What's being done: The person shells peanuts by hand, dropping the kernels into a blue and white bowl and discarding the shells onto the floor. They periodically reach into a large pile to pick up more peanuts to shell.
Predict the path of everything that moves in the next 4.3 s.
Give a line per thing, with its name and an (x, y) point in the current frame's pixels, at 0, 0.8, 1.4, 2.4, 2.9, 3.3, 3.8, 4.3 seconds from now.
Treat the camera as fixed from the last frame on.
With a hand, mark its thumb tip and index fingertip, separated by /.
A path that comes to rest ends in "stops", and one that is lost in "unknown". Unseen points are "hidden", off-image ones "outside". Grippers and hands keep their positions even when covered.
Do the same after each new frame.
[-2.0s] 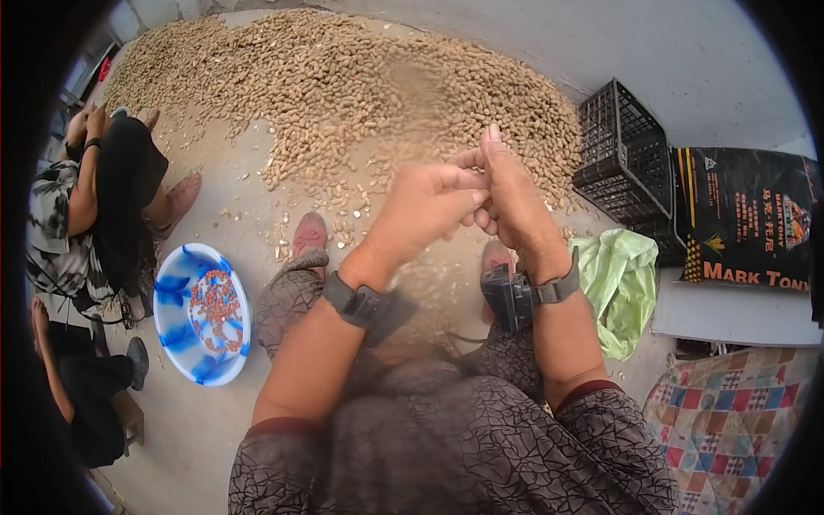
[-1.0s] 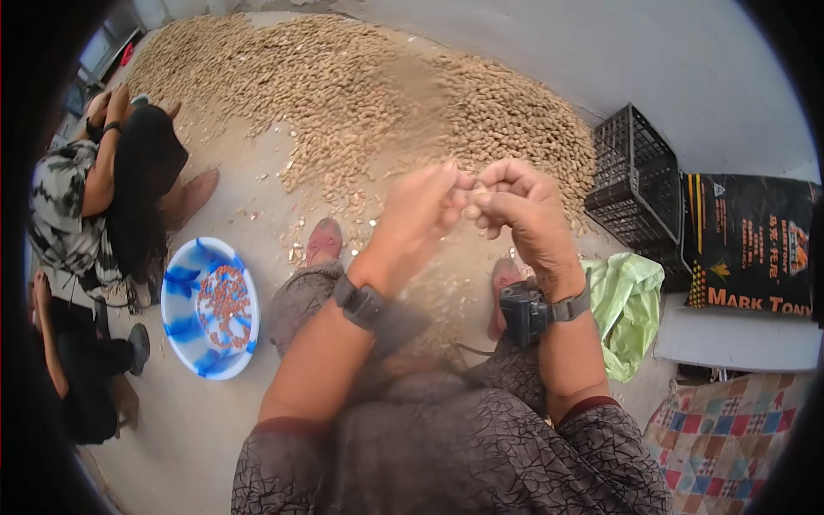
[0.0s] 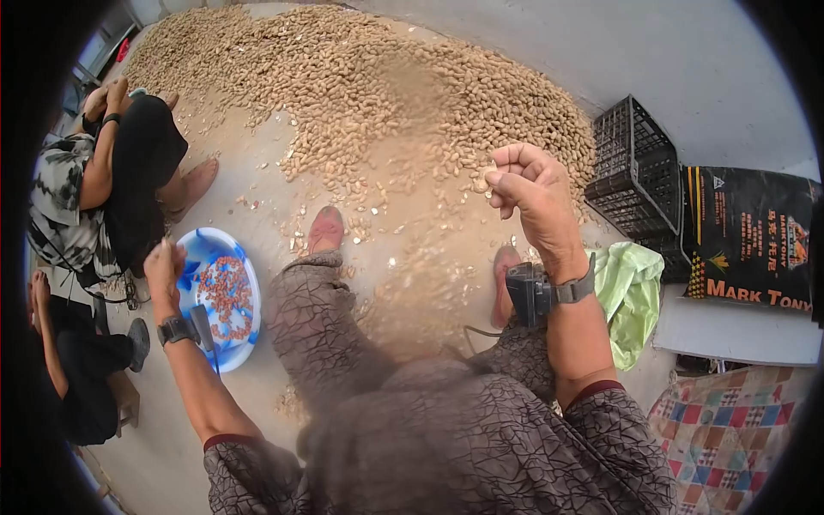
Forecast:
peanut in its shell: (485, 179) (511, 171) (503, 167) (523, 160) (523, 156) (516, 156) (499, 158) (508, 153)
left hand: (165, 239)/(176, 242) (501, 174)/(507, 170) (502, 167)/(509, 159) (524, 195)/(538, 159) (521, 188)/(531, 146) (521, 180)/(531, 158) (487, 146)/(495, 145) (514, 156)/(534, 147)
right hand: (494, 173)/(495, 160) (520, 169)/(523, 155) (518, 169)/(515, 151) (513, 160)/(498, 158) (511, 166)/(499, 161) (500, 165)/(502, 173) (514, 158)/(508, 154) (519, 153)/(506, 162)

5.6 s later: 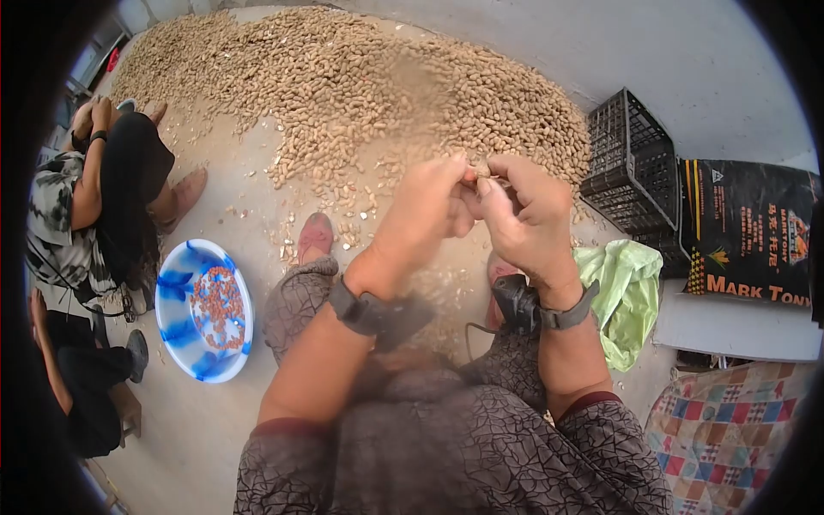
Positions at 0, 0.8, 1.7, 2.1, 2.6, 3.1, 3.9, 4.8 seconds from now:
peanut in its shell: (480, 171) (474, 178) (467, 186) (467, 185) (463, 190) (457, 190) hidden hidden
left hand: (460, 151)/(481, 184) (468, 179)/(481, 186) (469, 196)/(476, 203) (467, 191)/(475, 200) (467, 205)/(476, 211) (455, 189)/(463, 193) (363, 148)/(384, 143) (357, 141)/(362, 149)
right hand: (492, 183)/(490, 176) (473, 182)/(477, 184) (468, 192)/(470, 192) (470, 188)/(471, 191) (466, 201)/(468, 199) (461, 199)/(471, 197) (462, 197)/(474, 214) (449, 222)/(457, 224)

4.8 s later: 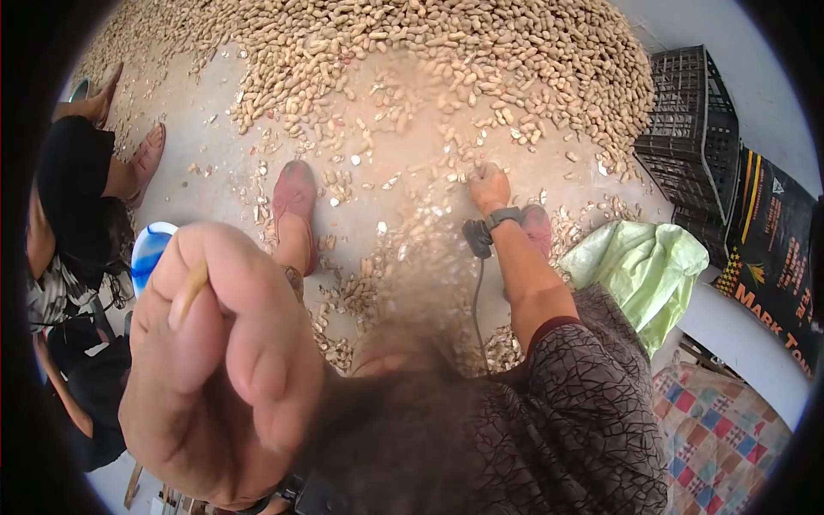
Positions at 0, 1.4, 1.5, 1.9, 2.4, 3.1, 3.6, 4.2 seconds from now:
handful of unshelled peanuts: hidden hidden hidden hidden hidden hidden (454, 152) (611, 350)
left hand: (192, 266)/(226, 270) (219, 290)/(249, 299) (231, 292)/(259, 301) (236, 288)/(258, 295) (242, 304)/(262, 313) (232, 279)/(258, 307) (193, 295)/(251, 317) (255, 268)/(368, 266)
right hand: (471, 171)/(482, 174) (467, 162)/(473, 160) (464, 164)/(472, 160) (483, 163)/(477, 162) (453, 144)/(460, 142) (444, 136)/(447, 146) (448, 130)/(446, 136) (428, 419)/(397, 317)

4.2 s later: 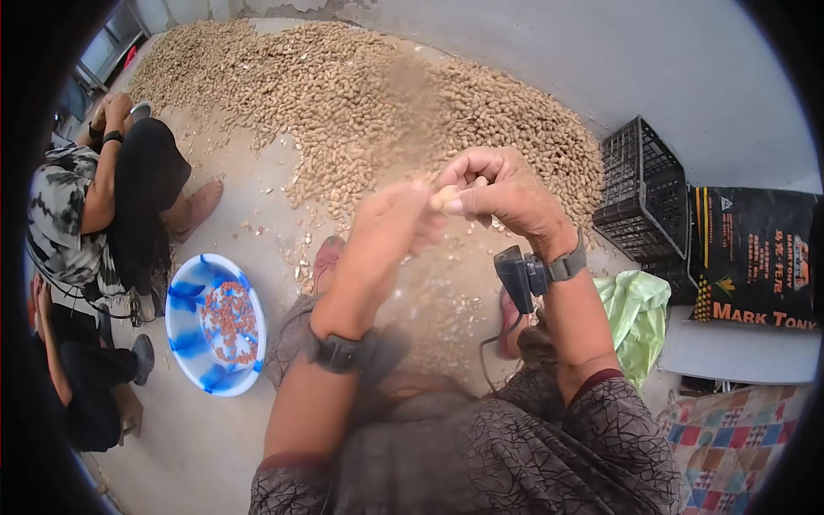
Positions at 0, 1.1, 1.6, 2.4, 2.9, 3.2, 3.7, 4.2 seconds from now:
peanut in its shell: (444, 198) (537, 230) (531, 217) (534, 218) (521, 205) (511, 204) (496, 207) (503, 219)
left hand: (417, 183)/(433, 198) (529, 245)/(555, 240) (538, 228)/(534, 247) (515, 213)/(533, 242) (512, 199)/(532, 198) (510, 205)/(528, 202) (480, 192)/(502, 201) (483, 185)/(497, 213)
right hand: (451, 200)/(445, 188) (538, 236)/(501, 227) (531, 213)/(513, 220) (530, 223)/(517, 233) (536, 205)/(524, 214) (521, 203)/(515, 218) (506, 213)/(503, 222) (501, 231)/(510, 233)

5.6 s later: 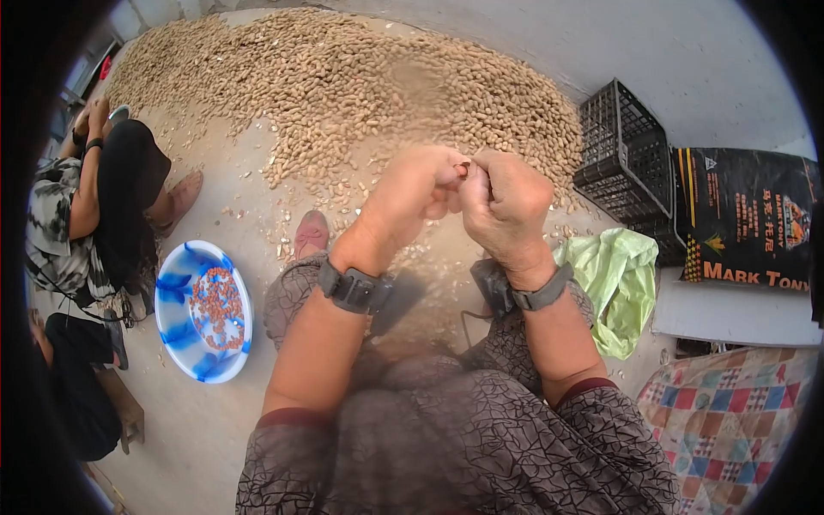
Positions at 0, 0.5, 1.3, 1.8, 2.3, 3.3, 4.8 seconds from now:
left hand: (453, 170)/(471, 171) (457, 178)/(477, 172) (491, 191)/(500, 196) (481, 179)/(483, 185) (472, 151)/(487, 176) (493, 199)/(500, 201) (502, 167)/(518, 162)
right hand: (480, 169)/(479, 174) (480, 173)/(474, 171) (510, 143)/(483, 180) (512, 147)/(474, 162) (494, 173)/(491, 167) (508, 145)/(480, 169) (489, 171)/(466, 164)

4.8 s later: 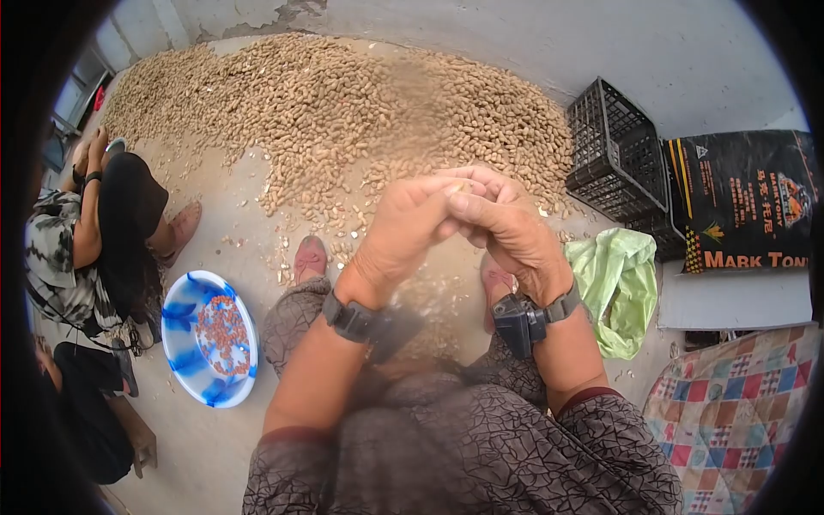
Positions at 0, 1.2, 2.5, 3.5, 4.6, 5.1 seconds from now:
peanut in its shell: (458, 191) hidden (466, 162) (450, 163) (462, 176) (440, 162)
left hand: (470, 186)/(490, 178) (455, 174)/(481, 176) (458, 157)/(486, 181) (441, 159)/(459, 157) (454, 174)/(459, 182) (433, 166)/(444, 170)
right hand: (458, 192)/(439, 186) (461, 175)/(437, 180) (460, 166)/(451, 178) (460, 164)/(455, 159) (469, 179)/(465, 177) (451, 161)/(452, 167)

